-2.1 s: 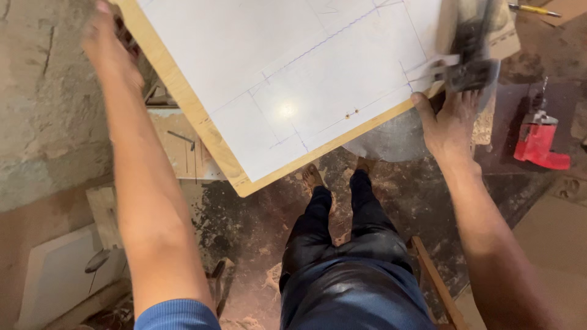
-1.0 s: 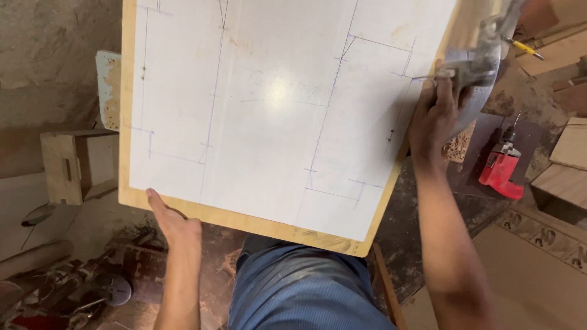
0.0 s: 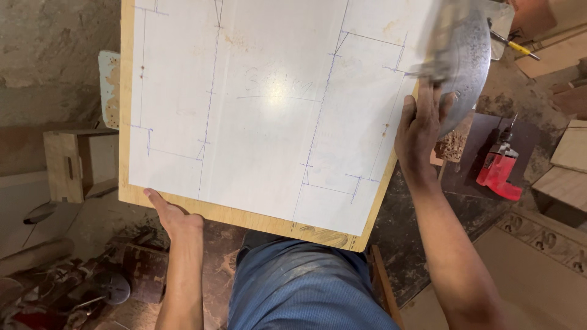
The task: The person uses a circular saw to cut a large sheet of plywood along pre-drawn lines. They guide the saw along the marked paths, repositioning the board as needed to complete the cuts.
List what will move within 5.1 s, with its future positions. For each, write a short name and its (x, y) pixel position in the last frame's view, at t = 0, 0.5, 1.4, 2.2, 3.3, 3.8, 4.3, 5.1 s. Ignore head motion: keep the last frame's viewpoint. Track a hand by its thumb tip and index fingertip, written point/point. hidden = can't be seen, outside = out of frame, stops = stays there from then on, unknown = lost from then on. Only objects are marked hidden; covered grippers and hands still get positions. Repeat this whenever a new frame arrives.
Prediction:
plywood board with white marked template: (275, 95) (277, 94) (278, 93) (275, 93) (279, 88) (283, 86) (282, 85) (283, 80)
right hand: (411, 97)/(425, 74) (412, 95)/(423, 72) (416, 88)/(424, 69) (416, 82)/(422, 65) (427, 76)/(443, 51) (431, 74)/(426, 83) (432, 78)/(455, 40) (434, 68)/(454, 36)

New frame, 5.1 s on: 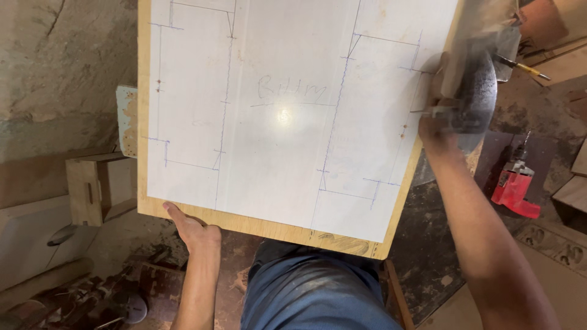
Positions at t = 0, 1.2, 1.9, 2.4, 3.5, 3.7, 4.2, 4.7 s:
plywood board with white marked template: (289, 103) (292, 104) (290, 100) (290, 90) (320, 70) (312, 87) (307, 114) (300, 141)
left hand: (165, 205)/(178, 197) (174, 207)/(184, 198) (176, 209)/(187, 199) (180, 212)/(191, 196) (210, 211)/(227, 195) (218, 230)/(238, 214) (211, 270)/(225, 259) (329, 150)/(323, 136)
right hand: (434, 87)/(452, 57) (453, 57)/(449, 57) (447, 60)/(454, 39) (487, 58)/(494, 42) (448, 155)/(447, 151) (454, 148)/(452, 142) (461, 134)/(460, 127) (532, 60)/(535, 36)

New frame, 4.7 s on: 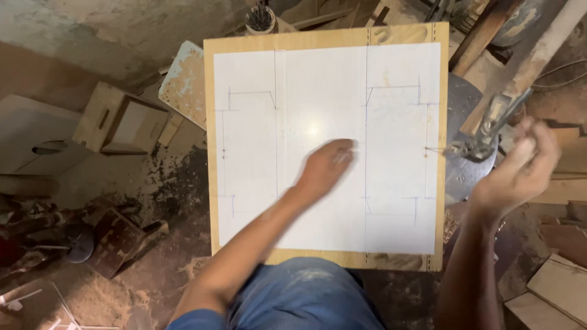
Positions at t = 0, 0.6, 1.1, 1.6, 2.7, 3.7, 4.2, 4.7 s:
plywood board with white marked template: (325, 149) (325, 149) (325, 149) (318, 142) (309, 134) (311, 120) (313, 130) (321, 134)
left hand: (349, 157)/(349, 146) (447, 160)/(456, 143) (442, 161)/(450, 144) (402, 26)/(386, 29) outside outside outside outside
right hand: (530, 141)/(537, 125) (462, 193)/(472, 174) (480, 120)/(519, 100) (499, 166)/(508, 153) (396, 190)/(380, 187) (417, 249)/(389, 237) (425, 255)/(396, 241) (419, 235)/(388, 220)

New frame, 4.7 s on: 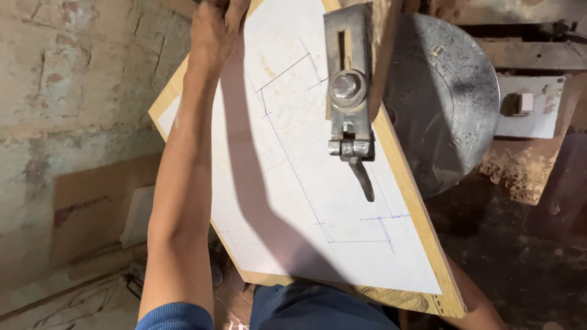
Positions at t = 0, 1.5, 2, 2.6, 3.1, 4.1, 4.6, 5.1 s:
plywood board with white marked template: (289, 160) (279, 165) (279, 165) (279, 165) (279, 165) (295, 113) (302, 109) (283, 131)
left hand: outside/(238, 16) (388, 125)/(388, 90) (415, 119)/(419, 90) (415, 123)/(408, 98) (397, 129)/(384, 120) (220, 211)/(231, 217) (200, 173)/(207, 183) (196, 159)/(204, 163)
right hand: (449, 214)/(411, 206) (317, 77)/(310, 73) (380, 55)/(372, 57) (378, 86)/(403, 55) (366, 176)/(355, 149) (502, 121)/(515, 86) (495, 180)/(499, 161) (393, 224)/(411, 203)

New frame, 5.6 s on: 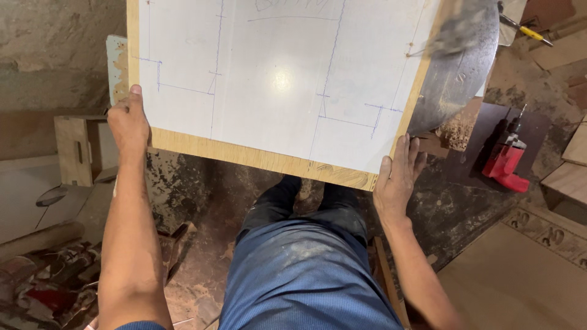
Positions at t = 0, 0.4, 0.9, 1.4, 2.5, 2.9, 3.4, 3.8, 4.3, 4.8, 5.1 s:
left hand: (135, 86)/(141, 105) (135, 85)/(138, 100) (136, 85)/(143, 103) (135, 87)/(141, 107) (140, 81)/(146, 103) (137, 77)/(144, 97) (136, 80)/(145, 99) (138, 75)/(146, 95) stops
right hand: (386, 158)/(402, 136) (383, 159)/(403, 136) (389, 154)/(409, 130) (388, 153)/(405, 129) (390, 152)/(408, 130) (389, 151)/(409, 129) (390, 148)/(408, 126) (391, 147)/(410, 125) stops

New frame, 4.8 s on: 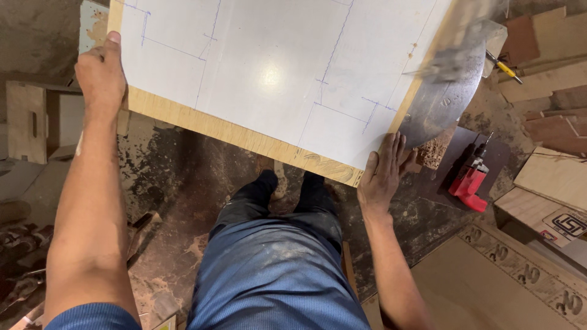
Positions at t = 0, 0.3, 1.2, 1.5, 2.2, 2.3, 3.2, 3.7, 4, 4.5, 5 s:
left hand: (110, 36)/(122, 63) (112, 34)/(118, 59) (109, 30)/(120, 58) (109, 26)/(117, 54) (107, 23)/(115, 48) (106, 23)/(115, 48) (109, 21)/(118, 48) (110, 19)/(119, 45) (110, 16)/(120, 46) (111, 18)/(119, 34) (122, 52)/(120, 61)
right hand: (373, 154)/(392, 134) (374, 154)/(393, 134) (377, 151)/(396, 130) (377, 150)/(396, 130) (379, 148)/(398, 128) (380, 148)/(398, 127) (383, 145)/(401, 125) (385, 144)/(403, 125) (387, 142)/(404, 124) (389, 141)/(407, 122) (392, 133)/(408, 112)

